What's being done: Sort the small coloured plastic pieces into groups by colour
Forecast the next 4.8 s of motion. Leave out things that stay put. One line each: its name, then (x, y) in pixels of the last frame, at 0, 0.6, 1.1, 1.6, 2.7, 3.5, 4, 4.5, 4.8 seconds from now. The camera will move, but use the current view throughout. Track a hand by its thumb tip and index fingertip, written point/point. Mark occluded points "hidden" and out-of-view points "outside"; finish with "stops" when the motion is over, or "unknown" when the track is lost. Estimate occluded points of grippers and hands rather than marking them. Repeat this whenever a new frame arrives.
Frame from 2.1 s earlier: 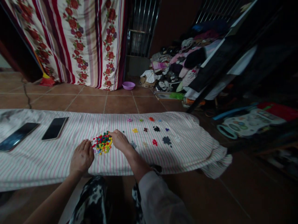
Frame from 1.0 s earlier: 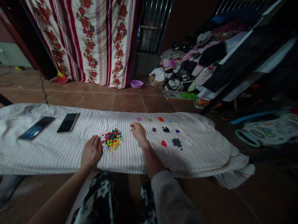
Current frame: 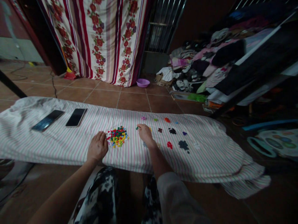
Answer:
small green plastic piece: hidden (120, 131) (125, 127) (138, 127) hidden hidden hidden hidden hidden
small green plastic piece: hidden hidden hidden hidden hidden hidden (124, 131) (122, 130) (132, 124)
right hand: (140, 129)/(136, 126) (125, 132)/(120, 131) (128, 128)/(124, 127) (141, 128)/(137, 127) (131, 139)/(128, 135) (123, 135)/(118, 134) (126, 132)/(124, 132) (123, 133)/(122, 132) (133, 126)/(132, 125)

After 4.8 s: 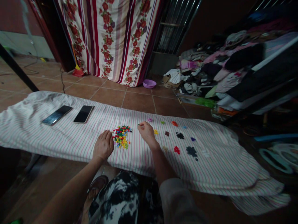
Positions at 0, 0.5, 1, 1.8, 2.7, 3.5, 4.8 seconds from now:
small green plastic piece: (139, 125) (144, 130) (144, 129) (142, 130) hidden hidden hidden
small green plastic piece: hidden hidden hidden hidden (126, 127) (146, 125) hidden
right hand: (139, 127)/(139, 127) (147, 132)/(144, 132) (146, 133)/(142, 128) (143, 131)/(140, 130) (128, 129)/(124, 128) (148, 126)/(144, 124) (135, 132)/(132, 132)

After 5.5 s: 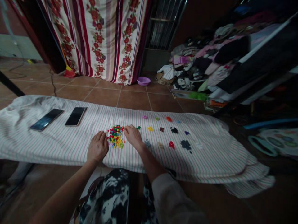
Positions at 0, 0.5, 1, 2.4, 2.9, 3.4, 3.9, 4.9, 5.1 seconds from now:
small dark blue plastic piece: (124, 129) (140, 123) (173, 125) (179, 129) (186, 131) (188, 133) (188, 133) hidden hidden
small green plastic piece: hidden hidden hidden hidden hidden hidden (121, 129) (128, 124) (139, 123)
right hand: (126, 130)/(124, 131) (141, 125)/(138, 123) (173, 126)/(171, 121) (178, 132)/(176, 126) (188, 132)/(185, 126) (155, 126)/(151, 122) (124, 131)/(120, 129) (129, 127)/(126, 126) (140, 125)/(138, 123)

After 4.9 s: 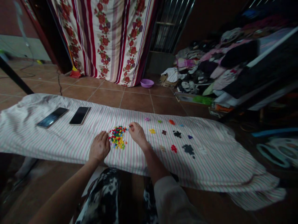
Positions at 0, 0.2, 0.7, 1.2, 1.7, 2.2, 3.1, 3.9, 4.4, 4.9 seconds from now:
small green plastic piece: (130, 126) (141, 125) (142, 129) (141, 130) hidden hidden hidden hidden hidden hidden
small green plastic piece: hidden hidden hidden hidden hidden (125, 130) (140, 124) (143, 129) stops
right hand: (131, 129)/(129, 127) (143, 126)/(140, 125) (145, 131)/(141, 131) (146, 132)/(142, 131) (135, 130)/(132, 129) (128, 131)/(125, 130) (141, 127)/(138, 124) (146, 133)/(141, 129) (144, 133)/(141, 131) (143, 134)/(140, 131)

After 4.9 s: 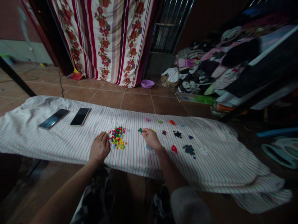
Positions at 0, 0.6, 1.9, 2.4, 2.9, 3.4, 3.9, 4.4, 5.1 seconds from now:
small green plastic piece: hidden hidden (120, 127) (129, 121) (140, 126) (139, 129) (139, 128) (139, 129) hidden
right hand: (143, 134)/(140, 132) (133, 131)/(128, 130) (122, 127)/(119, 127) (130, 123)/(127, 121) (142, 127)/(139, 126) (140, 129)/(137, 128) (139, 128)/(136, 129) (138, 127)/(136, 129) (128, 131)/(126, 131)

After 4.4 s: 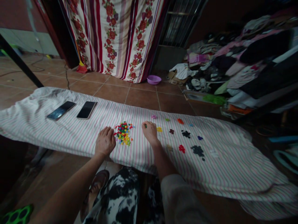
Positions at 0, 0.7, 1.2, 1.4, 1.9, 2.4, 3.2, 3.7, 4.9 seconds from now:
small light blue plastic piece: (135, 126) (135, 126) (134, 125) (135, 124) (145, 124) (179, 122) (197, 124) stops
right hand: (144, 124)/(142, 126) (134, 127)/(132, 127) (135, 127)/(132, 126) (136, 126)/(133, 125) (143, 125)/(140, 124) (173, 123)/(169, 119) (195, 128)/(192, 126) unknown

